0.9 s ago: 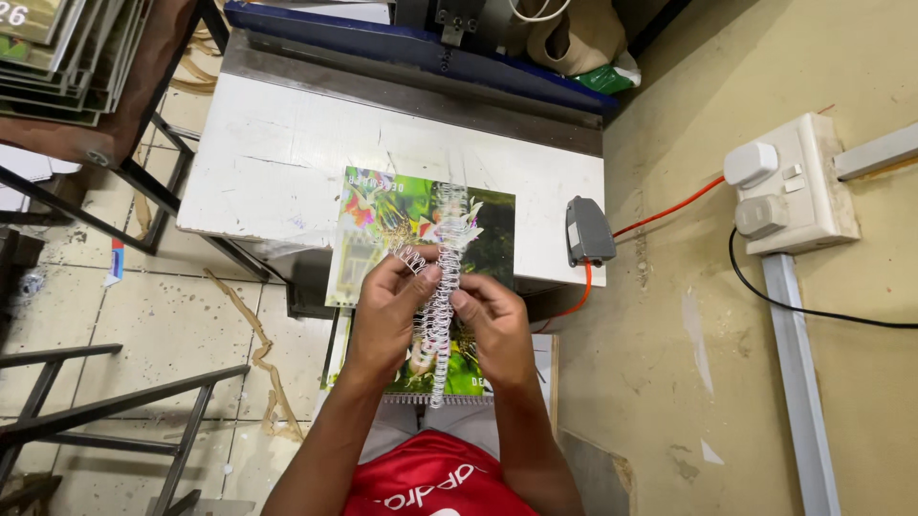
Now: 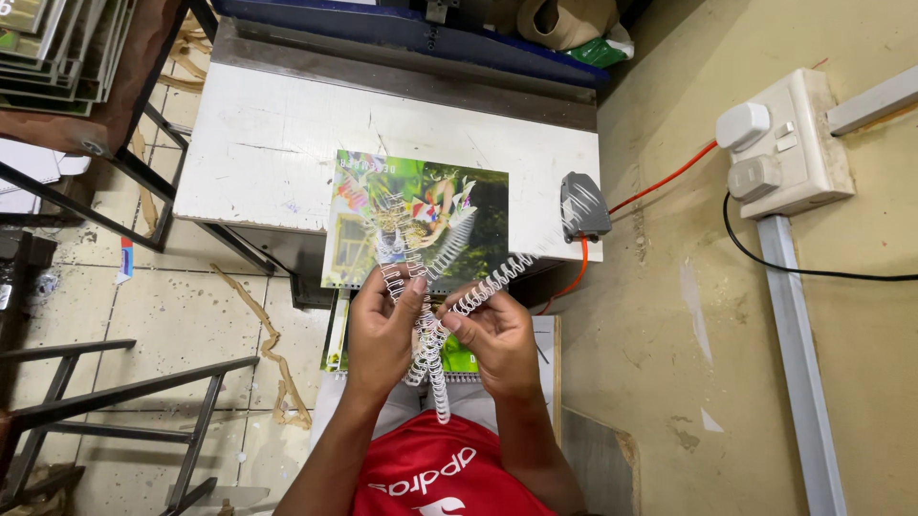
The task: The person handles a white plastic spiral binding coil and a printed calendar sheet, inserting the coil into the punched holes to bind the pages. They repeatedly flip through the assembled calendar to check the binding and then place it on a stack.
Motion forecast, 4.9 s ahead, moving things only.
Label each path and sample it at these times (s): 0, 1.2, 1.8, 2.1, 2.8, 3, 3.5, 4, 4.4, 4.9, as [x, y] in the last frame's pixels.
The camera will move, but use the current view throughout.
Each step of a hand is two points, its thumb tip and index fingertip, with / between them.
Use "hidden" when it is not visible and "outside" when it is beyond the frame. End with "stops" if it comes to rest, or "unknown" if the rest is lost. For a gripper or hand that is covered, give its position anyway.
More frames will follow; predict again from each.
bunch of white spiral binding coils: [433, 298] [439, 296] [449, 303] [449, 307] [448, 309] [449, 309] [447, 316] [454, 313] [459, 313] [461, 316]
left hand: [415, 281]/[420, 271] [428, 307]/[431, 303] [442, 322]/[446, 297] [431, 319]/[433, 303] [429, 320]/[408, 272] [426, 317]/[414, 285] [416, 315]/[417, 296] [419, 318]/[432, 305] [438, 324]/[432, 298] [423, 326]/[422, 312]
right hand: [447, 317]/[452, 301] [441, 325]/[452, 304] [454, 321]/[465, 300] [450, 324]/[457, 303] [440, 337]/[467, 304] [445, 333]/[475, 303] [431, 346]/[448, 335] [446, 357]/[441, 330] [440, 338]/[442, 311] [446, 339]/[447, 321]

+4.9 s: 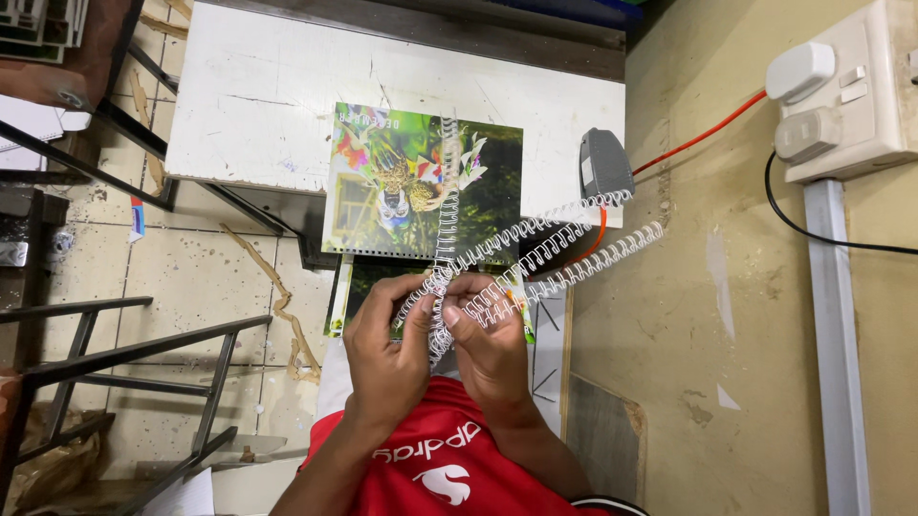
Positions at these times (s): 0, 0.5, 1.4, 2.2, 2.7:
bunch of white spiral binding coils: [465, 287] [470, 297] [470, 312] [462, 312] [461, 312]
left hand: [423, 298]/[423, 282] [424, 316]/[439, 293] [440, 320]/[462, 290] [426, 305]/[440, 291] [412, 295]/[448, 295]
right hand: [448, 311]/[450, 291] [458, 314]/[450, 283] [478, 309]/[464, 290] [469, 305]/[479, 311] [467, 308]/[466, 302]

